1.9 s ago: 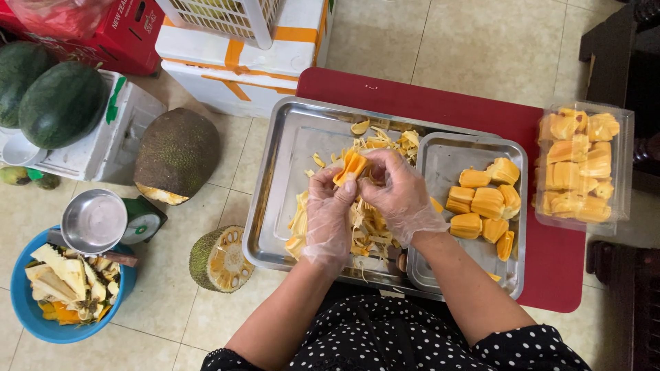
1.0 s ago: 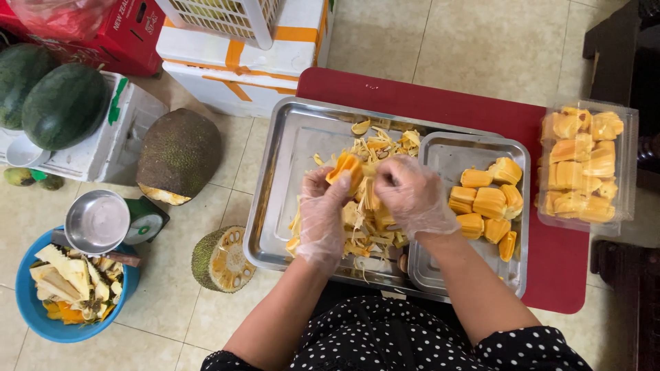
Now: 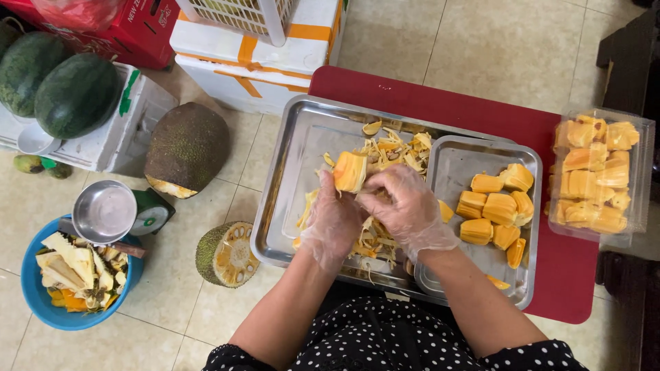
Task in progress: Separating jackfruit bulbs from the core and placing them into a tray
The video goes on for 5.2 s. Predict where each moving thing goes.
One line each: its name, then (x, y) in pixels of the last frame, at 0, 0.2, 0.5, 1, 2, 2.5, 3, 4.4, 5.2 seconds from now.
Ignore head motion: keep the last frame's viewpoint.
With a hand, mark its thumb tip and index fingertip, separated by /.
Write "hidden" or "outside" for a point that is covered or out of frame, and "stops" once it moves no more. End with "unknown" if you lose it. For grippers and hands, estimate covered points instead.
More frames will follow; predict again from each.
yellow jackfruit bulb: (351, 172) (358, 168) (364, 172) (373, 179) (377, 184) (352, 180) (346, 177) (384, 207) (378, 206)
pale jackfruit fiber strip: hidden hidden hidden hidden hidden (390, 189) (419, 177) hidden hidden
left hand: (348, 149)/(370, 152) (357, 155)/(371, 160) (359, 177)/(359, 163) (369, 187)/(363, 160) (371, 196)/(366, 167) (346, 178)/(362, 170) (338, 183)/(357, 160) (392, 219)/(405, 175) (390, 217)/(394, 177)
right hand: (354, 191)/(372, 193) (367, 184)/(378, 181) (391, 174)/(394, 173) (394, 177)/(395, 171) (401, 178)/(398, 178) (409, 187)/(406, 179) (436, 178)/(442, 168) (397, 208)/(397, 207) (402, 205)/(395, 201)

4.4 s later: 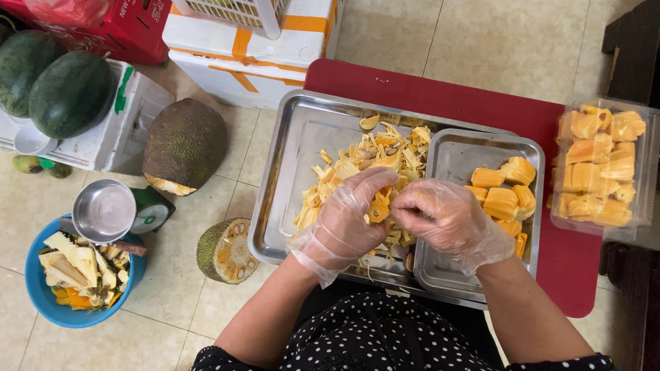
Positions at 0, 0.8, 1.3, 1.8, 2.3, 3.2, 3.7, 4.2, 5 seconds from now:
yellow jackfruit bulb: (377, 206) (371, 204) (327, 179) (314, 168) (326, 170) (442, 173) (567, 210) (500, 256) (502, 262)
left hand: (386, 218)/(398, 173) (384, 216)/(387, 175) (310, 183)/(330, 157) (290, 166)/(323, 152) (299, 167)/(339, 159) (331, 171)/(336, 163) (331, 186)/(335, 187) (335, 192)/(339, 184) (315, 204)/(312, 186)
right hand: (390, 207)/(390, 206) (396, 203)/(389, 199) (422, 186)/(419, 179) (387, 194)/(386, 201) (383, 188)/(388, 170) (464, 168)/(427, 193) (576, 225)/(568, 225) (512, 277)/(512, 246) (396, 220)/(404, 219)

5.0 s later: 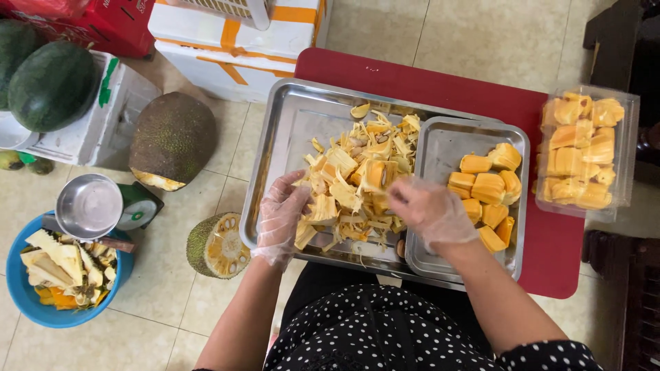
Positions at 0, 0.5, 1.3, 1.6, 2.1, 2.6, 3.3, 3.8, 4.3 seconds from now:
yellow jackfruit bulb: (377, 175) (382, 177) (370, 178) (377, 172) (382, 166) (377, 175) (367, 187) (368, 192) (369, 196)
left hand: (308, 191)/(305, 173) (367, 201)/(374, 151) (378, 214)/(358, 147) (383, 207)/(364, 144) (375, 215)/(377, 155) (354, 186)/(368, 150) (375, 182)/(368, 170) (370, 188)/(365, 175) (368, 193)/(363, 183)
right hand: (388, 205)/(396, 205) (380, 247)/(371, 226) (394, 184)/(400, 158) (400, 191)/(403, 158) (389, 179)/(405, 141) (379, 189)/(391, 152) (376, 192)/(373, 164) (372, 199)/(373, 168) (380, 203)/(374, 172)

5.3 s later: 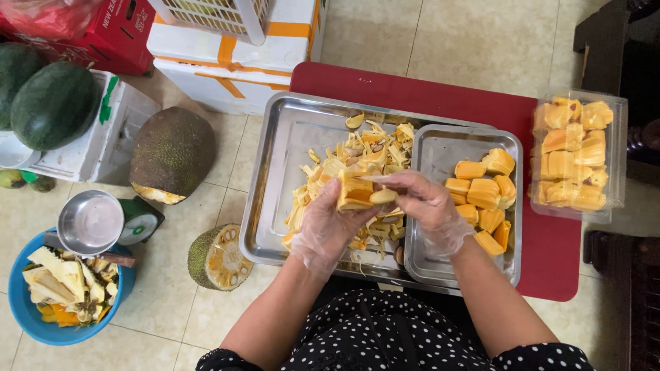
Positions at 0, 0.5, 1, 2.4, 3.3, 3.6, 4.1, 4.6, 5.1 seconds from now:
yellow jackfruit bulb: (356, 192) (335, 184) (351, 194) (364, 194) (363, 195) (361, 197) (362, 195) (333, 186) (336, 181)
left hand: (338, 178)/(352, 170) (311, 175)/(331, 162) (326, 194)/(338, 162) (380, 216)/(367, 176) (378, 219)/(369, 168) (378, 220)/(367, 170) (378, 217)/(369, 174) (327, 194)/(338, 158) (326, 180)/(340, 154)
right hand: (393, 200)/(383, 178) (376, 206)/(379, 203) (384, 185)/(386, 175) (379, 208)/(380, 203) (370, 193)/(367, 188) (369, 194)/(369, 198) (374, 187)/(377, 190) (415, 182)/(407, 175) (351, 195)/(360, 191)

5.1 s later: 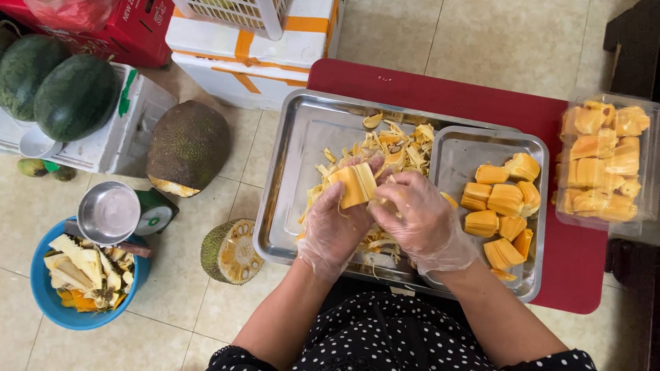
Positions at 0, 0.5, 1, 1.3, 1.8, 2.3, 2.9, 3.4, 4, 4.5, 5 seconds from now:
yellow jackfruit bulb: (354, 185) (361, 187) (366, 187) (367, 188) (367, 198) (349, 196) (341, 198) (324, 186) (325, 183) (313, 180) (336, 179)
left hand: (344, 184)/(359, 157) (348, 184)/(363, 158) (354, 186)/(366, 160) (358, 185)/(366, 162) (368, 198)/(374, 171) (347, 196)/(363, 162) (336, 198)/(353, 169) (314, 187)/(314, 157) (307, 177)/(333, 162) (298, 173)/(329, 158) (317, 174)/(329, 155)
right hand: (369, 201)/(379, 197) (376, 197)/(376, 192) (379, 191)/(380, 197) (383, 196)/(385, 198) (400, 181)/(408, 191) (408, 179)/(416, 179) (381, 190)/(384, 186) (385, 244)/(402, 247) (382, 233)/(376, 187) (378, 225)/(371, 206) (372, 224)/(384, 234)

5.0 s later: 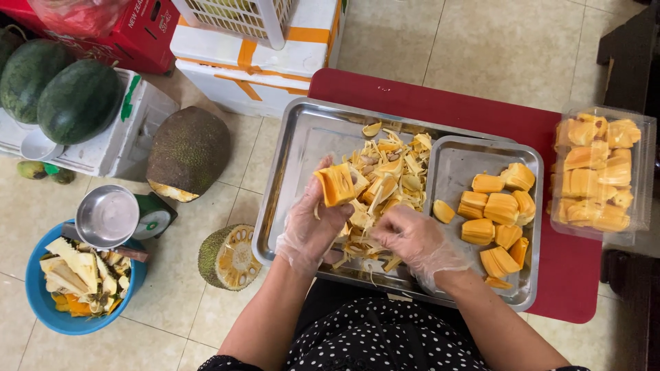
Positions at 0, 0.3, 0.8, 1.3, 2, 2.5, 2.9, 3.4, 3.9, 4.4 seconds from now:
yellow jackfruit bulb: (336, 184) (346, 184) (351, 188) (470, 226) (477, 252) stops
pale fibrous jackfruit bulb: hidden hidden hidden (313, 251) (313, 251) (313, 251) (313, 251) (313, 246) (361, 199) (380, 202)
left hand: (318, 180)/(330, 161) (330, 187)/(338, 165) (339, 198)/(336, 165) (474, 237)/(475, 215) (480, 181)/(487, 169) (310, 207)/(313, 194) (316, 244)/(304, 232) (326, 253)/(310, 250) (340, 191)/(357, 197) (370, 211)/(372, 192)
right hand: (371, 229)/(383, 239) (383, 219)/(385, 226) (378, 247)/(375, 224) (365, 284)/(368, 278) (389, 251)/(389, 241) (381, 243)/(375, 218) (379, 243)/(376, 217) (384, 236)/(380, 217) (367, 222)/(376, 183) (392, 204)/(393, 182)

